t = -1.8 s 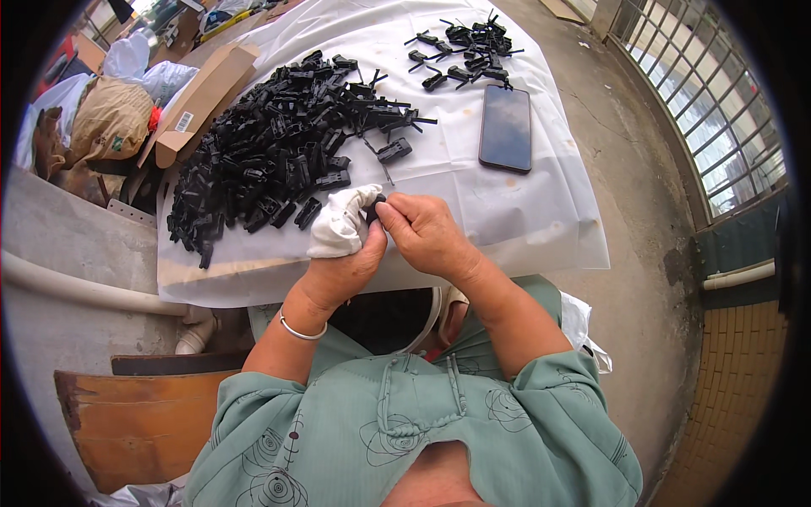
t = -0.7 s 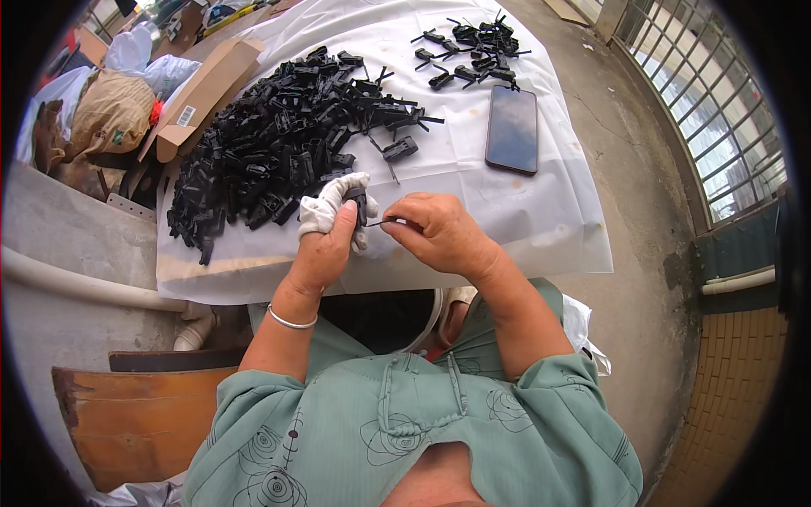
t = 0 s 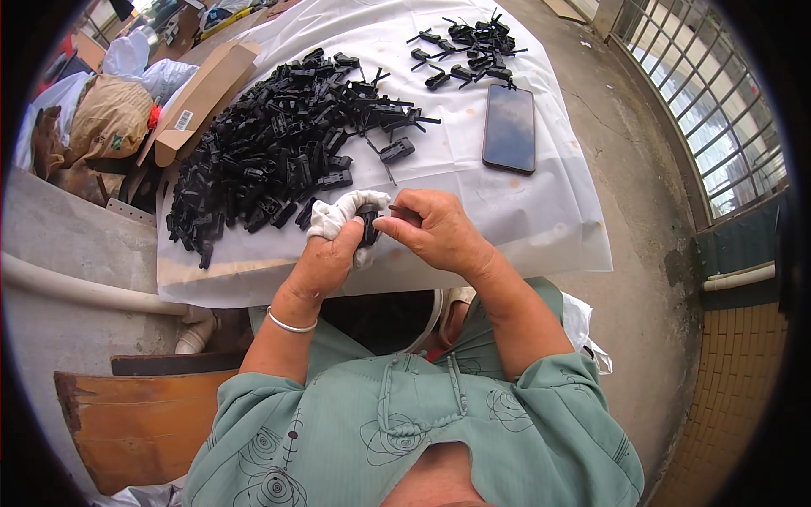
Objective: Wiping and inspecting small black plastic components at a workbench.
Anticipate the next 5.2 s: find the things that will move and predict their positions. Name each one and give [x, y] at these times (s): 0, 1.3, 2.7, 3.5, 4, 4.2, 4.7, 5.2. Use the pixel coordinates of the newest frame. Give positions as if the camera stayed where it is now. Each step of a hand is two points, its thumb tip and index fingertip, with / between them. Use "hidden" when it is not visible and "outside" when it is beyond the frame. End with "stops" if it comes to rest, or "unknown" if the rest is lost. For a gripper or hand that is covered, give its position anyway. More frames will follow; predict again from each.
small black plastic component: [367, 224] [383, 230] [378, 229] [378, 229] [383, 232] [377, 228] stops
left hand: [360, 219]/[381, 203] [393, 243]/[402, 220] [390, 237]/[396, 212] [390, 238]/[397, 212] [393, 243]/[401, 216] [391, 240]/[397, 214] [386, 233]/[394, 209] [385, 236]/[395, 208]

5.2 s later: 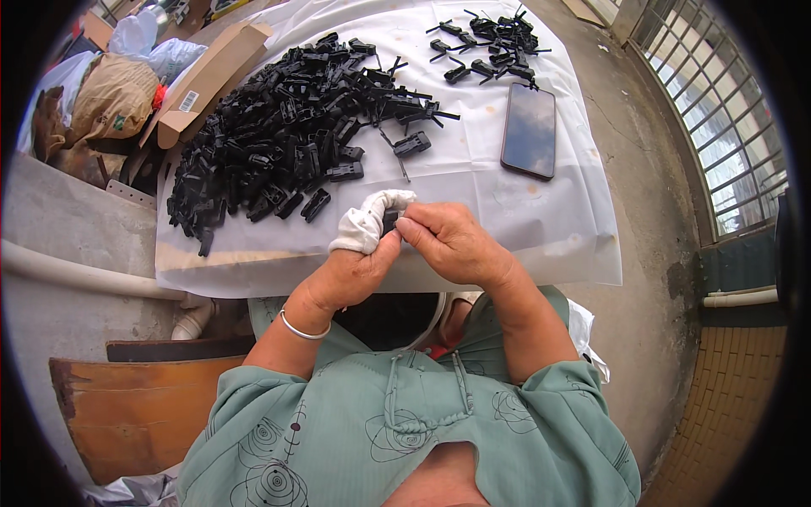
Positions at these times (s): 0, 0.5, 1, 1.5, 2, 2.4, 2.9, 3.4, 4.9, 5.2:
small black plastic component: [390, 221] [388, 217] [384, 217] [387, 220] [366, 227] [374, 228] hidden hidden hidden hidden
small black plastic component: [412, 146] [412, 146] [412, 146] [412, 146] [412, 146] [412, 146] [412, 146] [412, 146] [415, 191] [387, 217]
left hand: [395, 233]/[408, 204] [388, 236]/[400, 204] [387, 235]/[407, 200] [385, 236]/[397, 202] [376, 245]/[391, 205] [379, 251]/[393, 209] [305, 146]/[306, 108] [305, 131]/[300, 96] [375, 206]/[360, 164] [380, 207]/[391, 196]
right hand: [403, 225]/[414, 235] [389, 220]/[400, 234] [395, 219]/[400, 242] [386, 225]/[392, 242] [382, 234]/[386, 257] [380, 231]/[384, 255] [430, 181]/[441, 195] [421, 169]/[434, 168] [409, 192]/[413, 172] [392, 210]/[390, 194]

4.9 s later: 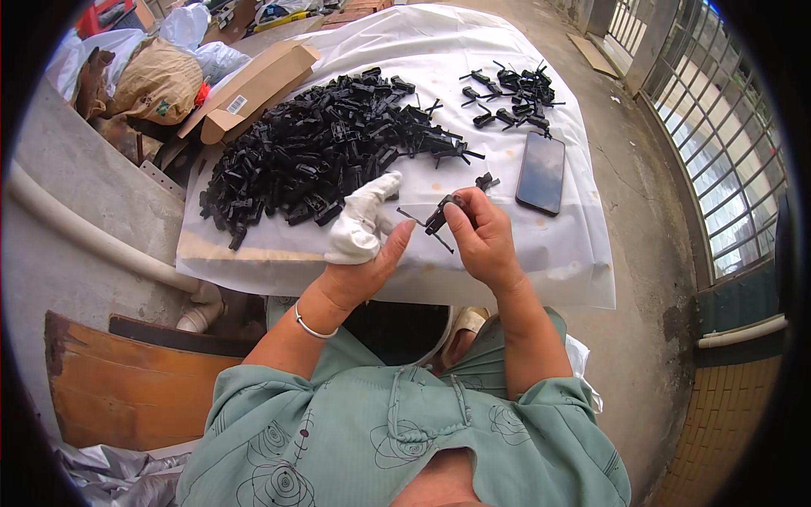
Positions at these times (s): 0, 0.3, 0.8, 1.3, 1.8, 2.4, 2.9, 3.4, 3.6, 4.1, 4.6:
small black plastic component: [442, 214] [418, 233] [417, 224] [422, 225] [394, 209] [409, 224] [394, 198] hidden hidden hidden hidden
small black plastic component: [485, 183] [485, 183] [485, 183] [485, 183] [485, 183] [485, 183] [485, 183] [444, 222] [430, 220] [430, 218] [425, 216]
left hand: [409, 221]/[399, 185] [413, 223]/[422, 216] [421, 237]/[423, 219] [422, 238]/[423, 219] [400, 218]/[398, 198] [412, 236]/[425, 219] [395, 214]/[402, 181] [427, 218]/[435, 204] [423, 220]/[428, 205] [427, 232]/[429, 214] [425, 226]/[422, 202]
right hand: [438, 213]/[443, 198] [423, 227]/[423, 213] [431, 223]/[436, 236] [428, 229]/[431, 246] [424, 236]/[425, 236] [425, 230]/[430, 238] [428, 216]/[434, 222] [434, 214]/[435, 208] [426, 232]/[436, 214] [437, 220]/[441, 235] [430, 218]/[429, 227]

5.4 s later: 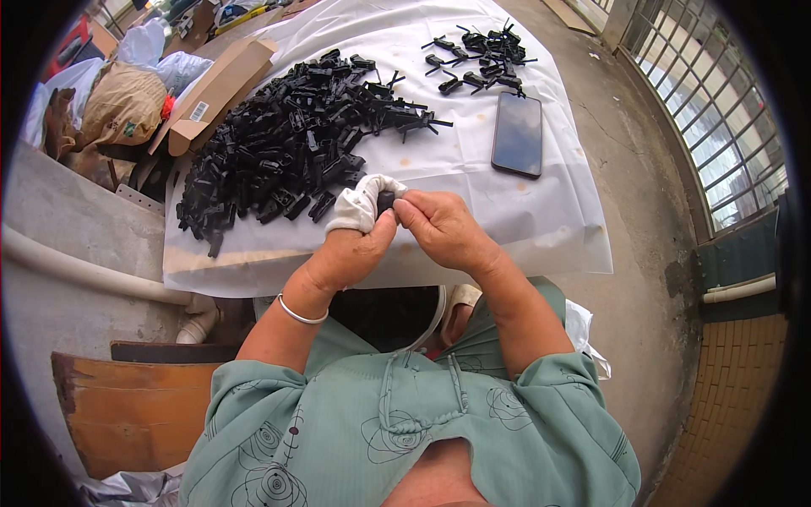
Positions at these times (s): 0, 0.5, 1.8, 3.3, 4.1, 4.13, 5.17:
small black plastic component: hidden hidden [433, 190] [392, 216] [392, 213] [395, 214] hidden
small black plastic component: hidden hidden hidden [462, 152] [462, 152] [462, 152] [464, 181]
left hand: [390, 212]/[397, 193] [322, 128]/[330, 88] [389, 164]/[395, 142] [398, 225]/[396, 199] [399, 225]/[409, 205] [400, 225]/[410, 205] [419, 186]/[433, 185]
right hand: [398, 204]/[405, 215] [441, 165]/[441, 189] [443, 170]/[446, 160] [398, 212]/[397, 229] [409, 218]/[418, 227] [408, 219]/[417, 229] [458, 177]/[455, 168]

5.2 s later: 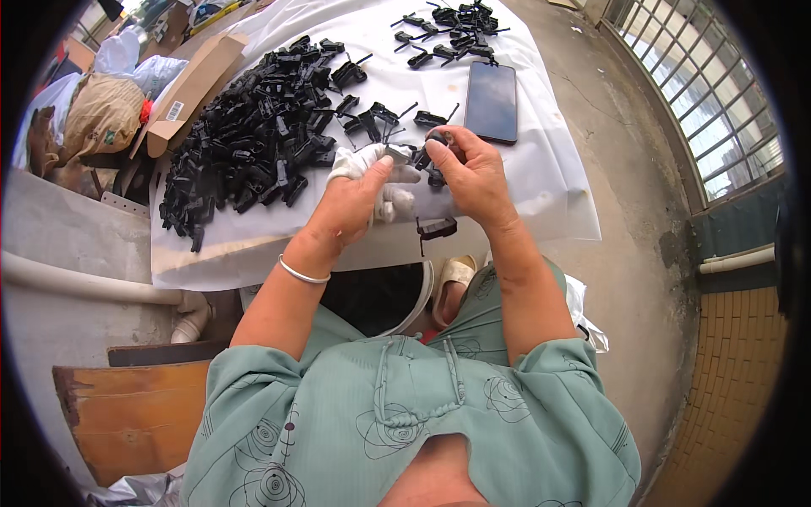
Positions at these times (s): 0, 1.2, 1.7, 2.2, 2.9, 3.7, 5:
small black plastic component: [433, 147] [417, 188] [400, 188] [384, 192] [387, 189] hidden hidden
small black plastic component: [437, 229] [437, 229] [437, 229] [437, 229] [437, 229] [408, 214] [380, 195]
left hand: [389, 157]/[405, 156] [415, 207]/[420, 183] [404, 202]/[402, 171] [384, 196]/[394, 172] [391, 206]/[399, 182] [389, 197]/[409, 164] [387, 203]/[387, 176]
right hand: [429, 145]/[426, 136] [422, 192]/[429, 208] [402, 189]/[406, 203] [400, 198]/[404, 192] [394, 193]/[402, 210] [408, 229]/[415, 212] [385, 191]/[393, 205]

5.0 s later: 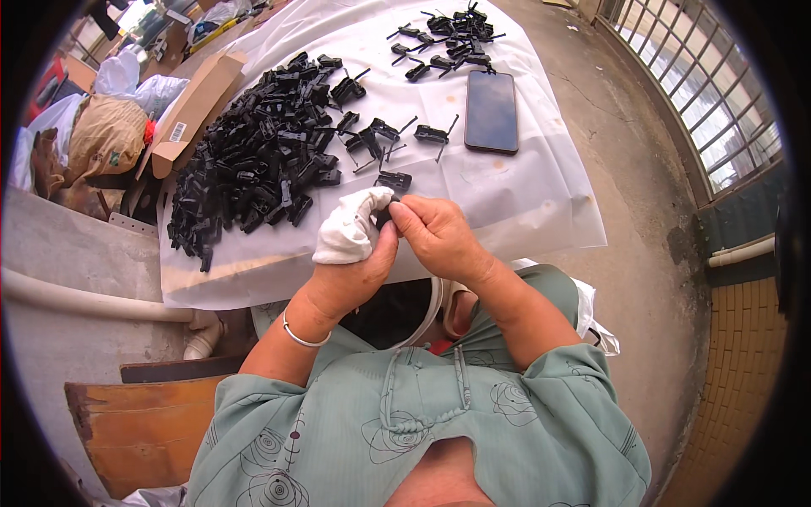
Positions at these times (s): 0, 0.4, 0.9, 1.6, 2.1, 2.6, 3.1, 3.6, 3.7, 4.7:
small black plastic component: [385, 214] [361, 197] [383, 213] hidden hidden hidden hidden hidden hidden hidden
small black plastic component: [394, 180] [394, 180] [394, 180] [387, 201] [394, 217] [385, 204] [370, 192] [378, 204] [376, 203] [369, 208]
left hand: [393, 223]/[392, 196] [368, 201]/[372, 171] [388, 224]/[397, 205] [379, 212]/[390, 174] [388, 209]/[391, 191] [389, 216]/[388, 189] [388, 203]/[372, 173] [382, 214]/[394, 187] [384, 214]/[395, 189] [377, 216]/[373, 190]
right hand: [390, 211]/[398, 224] [404, 212]/[408, 209] [396, 213]/[409, 224] [400, 213]/[401, 192] [390, 205]/[404, 199] [393, 202]/[401, 218] [400, 209]/[399, 205] [388, 217]/[401, 213] [388, 213]/[403, 213] [392, 214]/[396, 202]

